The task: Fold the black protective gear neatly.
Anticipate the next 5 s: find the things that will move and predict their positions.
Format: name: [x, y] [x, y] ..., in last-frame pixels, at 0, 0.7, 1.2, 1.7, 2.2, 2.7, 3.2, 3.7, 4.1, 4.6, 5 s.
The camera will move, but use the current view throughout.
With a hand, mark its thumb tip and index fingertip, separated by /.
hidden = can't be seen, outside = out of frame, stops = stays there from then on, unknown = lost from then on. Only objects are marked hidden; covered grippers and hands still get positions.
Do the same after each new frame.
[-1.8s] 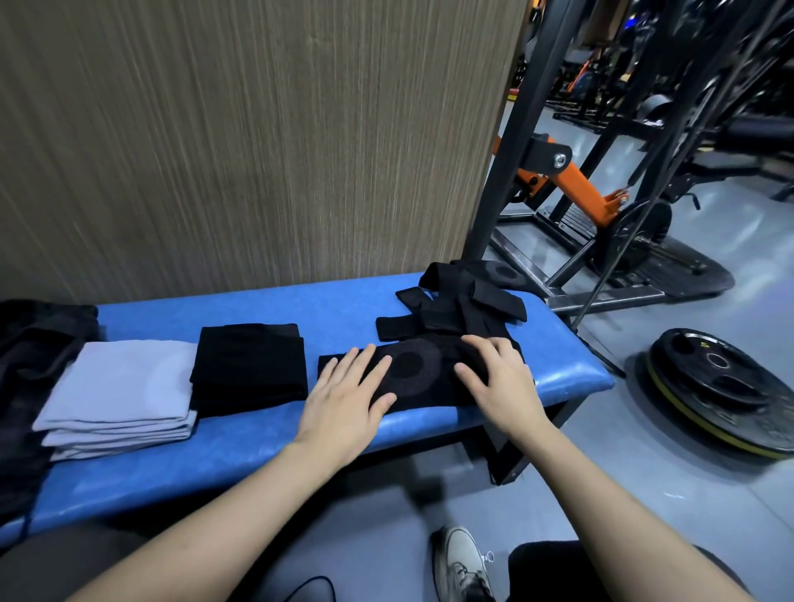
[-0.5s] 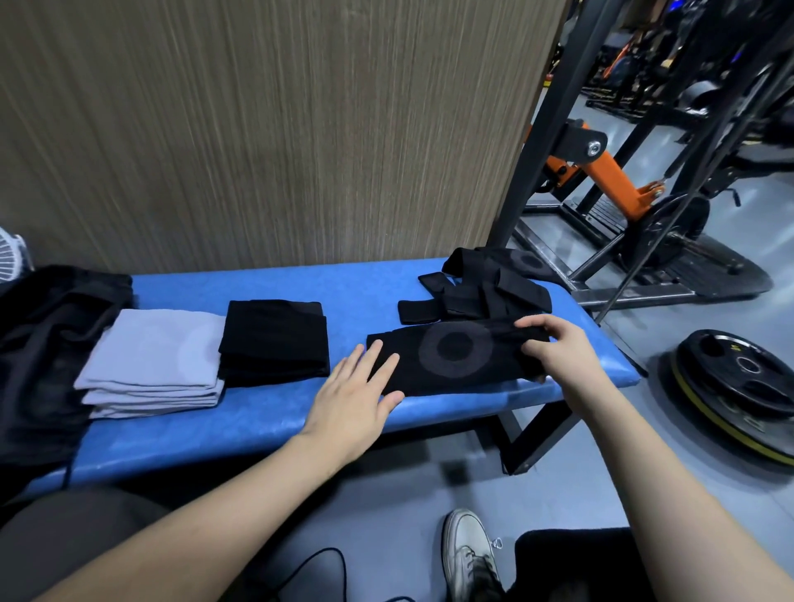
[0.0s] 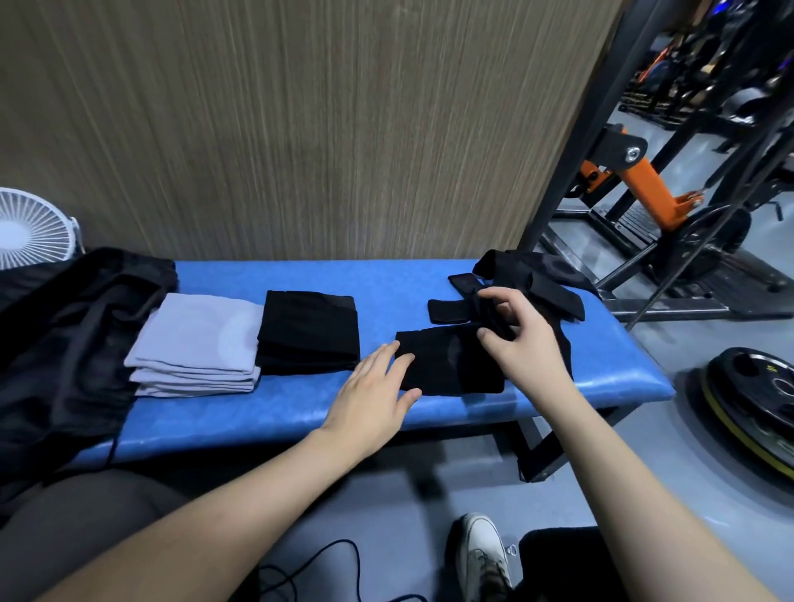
black knee sleeve with grey ring: [454, 357] [405, 359] [437, 360] [442, 361] [456, 352] [477, 355] [454, 330] [343, 315] [298, 298] [301, 310] [299, 313]
left hand: [416, 385]/[408, 348] [415, 389]/[396, 328] [418, 376]/[405, 350] [408, 370]/[408, 347] [442, 361]/[434, 319] [460, 363]/[465, 342] [419, 316]/[425, 313] [326, 324]/[334, 295] [284, 306]/[287, 280] [287, 299]/[282, 264] [296, 316]/[290, 281]
right hand: [484, 334]/[480, 296] [407, 364]/[405, 333] [464, 350]/[459, 333] [468, 366]/[460, 336] [484, 357]/[471, 337] [499, 355]/[497, 341] [485, 338]/[480, 314] [378, 329]/[372, 299] [338, 313]/[333, 291] [334, 310]/[335, 292] [319, 325]/[318, 291]

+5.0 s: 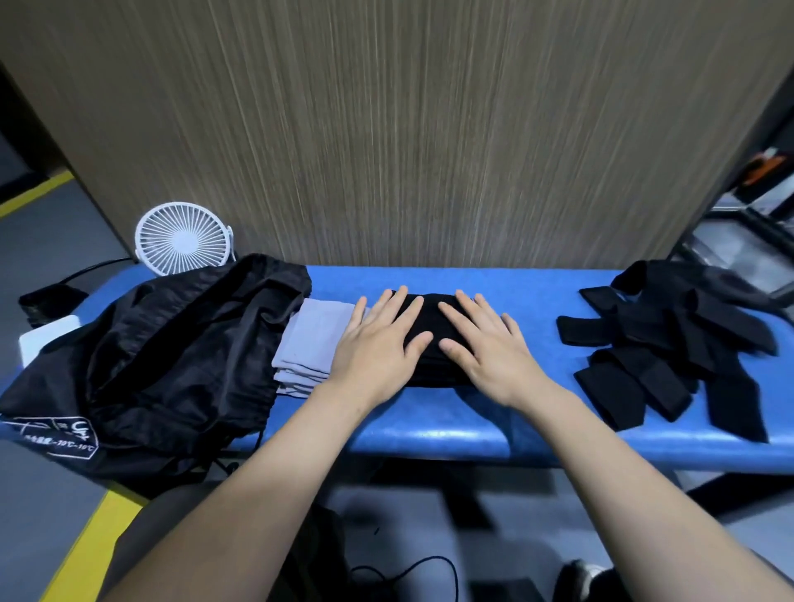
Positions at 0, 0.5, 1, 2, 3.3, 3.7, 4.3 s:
black knee sleeve with grey ring: [720, 282] [720, 282] [720, 282] [720, 282] [724, 289] [775, 267] [693, 221]
left hand: [424, 329]/[416, 292] [423, 332]/[415, 297] [466, 317]/[462, 310] [649, 348]/[650, 345] [742, 301]/[727, 270] [780, 242]/outside [690, 187]/[726, 175]
right hand: [445, 340]/[443, 303] [444, 348]/[443, 312] [491, 342]/[484, 317] [715, 383]/[707, 371] [737, 289]/[736, 278] outside [744, 243]/[736, 220]

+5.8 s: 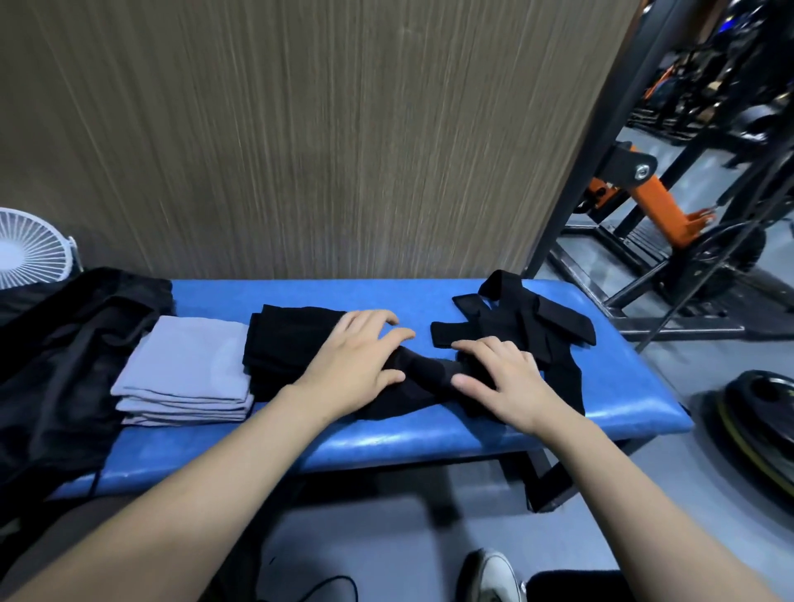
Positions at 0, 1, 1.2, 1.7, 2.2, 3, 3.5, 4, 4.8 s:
black knee sleeve with grey ring: [424, 376] [445, 410] [444, 409] [449, 405] [475, 400] [422, 406] [401, 399] [429, 402] [437, 395]
left hand: [403, 373]/[410, 332] [394, 432]/[391, 431] [403, 440]/[389, 439] [412, 425]/[421, 403] [415, 426]/[416, 395] [405, 420]/[398, 353] [399, 415]/[396, 360] [397, 402]/[396, 374] [402, 404]/[429, 360]
right hand: [455, 379]/[454, 347] [503, 389]/[498, 361] [494, 375]/[498, 357] [508, 407]/[508, 371] [556, 403]/[545, 384] [448, 393]/[434, 353] [393, 402]/[401, 375] [464, 400]/[459, 382] [459, 412]/[449, 371]

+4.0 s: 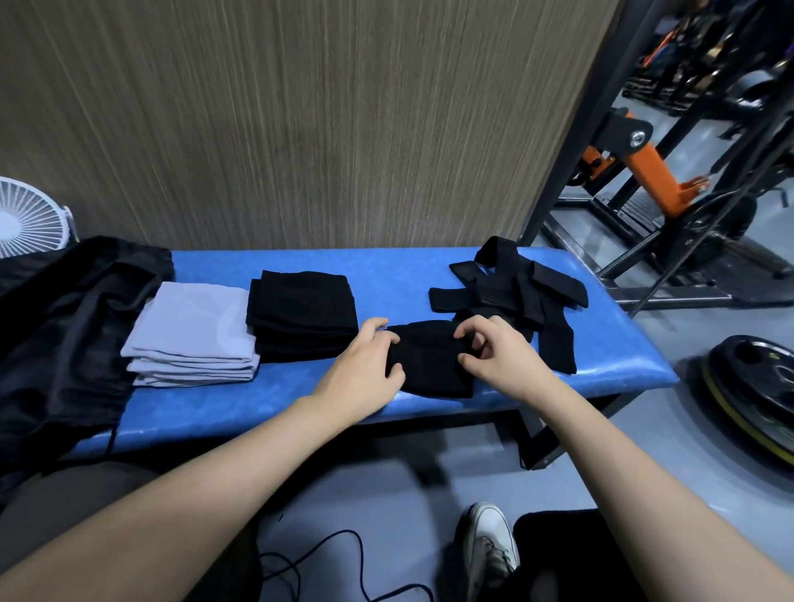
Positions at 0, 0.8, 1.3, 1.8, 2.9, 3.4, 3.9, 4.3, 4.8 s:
black knee sleeve with grey ring: [429, 357] [439, 349] [441, 329] [392, 307] [291, 286] [293, 293] [298, 302] [298, 302] [327, 300]
left hand: [398, 360]/[397, 335] [403, 361]/[429, 319] [407, 353]/[431, 330] [374, 316]/[383, 295] [265, 280]/[275, 263] [286, 299]/[293, 265] [296, 316]/[296, 279] [294, 303]/[298, 276] [362, 292]/[365, 291]
right hand: [462, 357]/[458, 341] [457, 369]/[448, 329] [459, 349]/[450, 311] [427, 328]/[416, 293] [333, 295]/[326, 281] [319, 311]/[317, 275] [323, 328]/[320, 296] [322, 327]/[324, 289] [404, 331]/[399, 313]

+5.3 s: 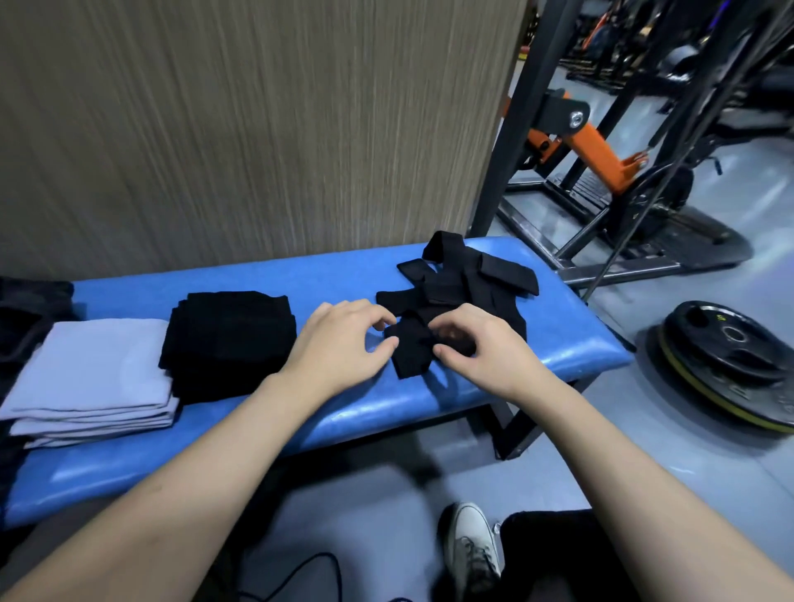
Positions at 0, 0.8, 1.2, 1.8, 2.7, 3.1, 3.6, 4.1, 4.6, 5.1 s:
black wrist wrap strap: [417, 345] [424, 330] [424, 310] [403, 329] [401, 338] [398, 330] [398, 322] [402, 326] [403, 333] [394, 321]
left hand: [396, 337]/[393, 318] [427, 358]/[407, 303] [387, 332]/[402, 297] [372, 312]/[382, 307] [409, 332]/[387, 325] [381, 324]/[379, 313] [367, 307]/[371, 287] [376, 310]/[388, 298] [400, 329]/[406, 313] [382, 317]/[387, 296]
right hand: [437, 351]/[431, 330] [431, 352]/[435, 308] [448, 336]/[447, 294] [414, 362]/[423, 313] [401, 336]/[394, 331] [423, 335]/[411, 320] [427, 335]/[429, 320] [423, 337]/[419, 323] [414, 335]/[406, 308] [409, 327]/[418, 302]

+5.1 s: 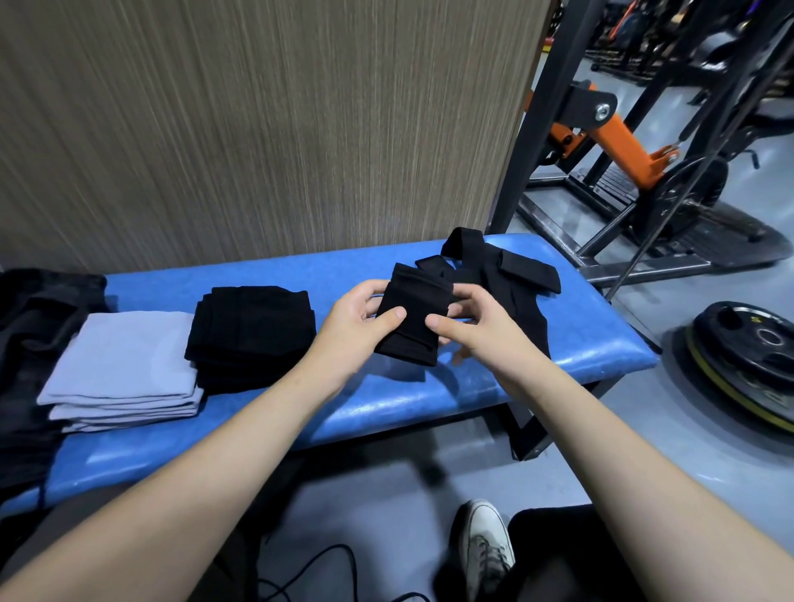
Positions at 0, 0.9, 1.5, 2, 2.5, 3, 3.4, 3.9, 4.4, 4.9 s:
black wrist wrap strap: [413, 317] [392, 333] [388, 348] [391, 338] stops
black wrist wrap strap: [528, 272] [528, 272] [528, 272] [528, 272] [528, 272] [535, 270] [540, 272] [540, 264] [527, 219] [458, 225]
left hand: [401, 313]/[406, 292] [376, 342]/[382, 307] [377, 357]/[374, 338] [402, 325]/[409, 318] [477, 294]/[476, 280] [523, 271]/[517, 250] [522, 272]/[531, 253] [529, 271]/[532, 257] [511, 220]/[490, 193] [433, 235]/[421, 162]
right hand: [428, 323]/[437, 299] [406, 335]/[406, 319] [396, 364]/[392, 334] [441, 332]/[440, 325] [532, 293]/[538, 282] [539, 287]/[548, 268] [552, 294]/[542, 269] [564, 284]/[550, 270] [559, 249]/[547, 236] [454, 294]/[472, 234]

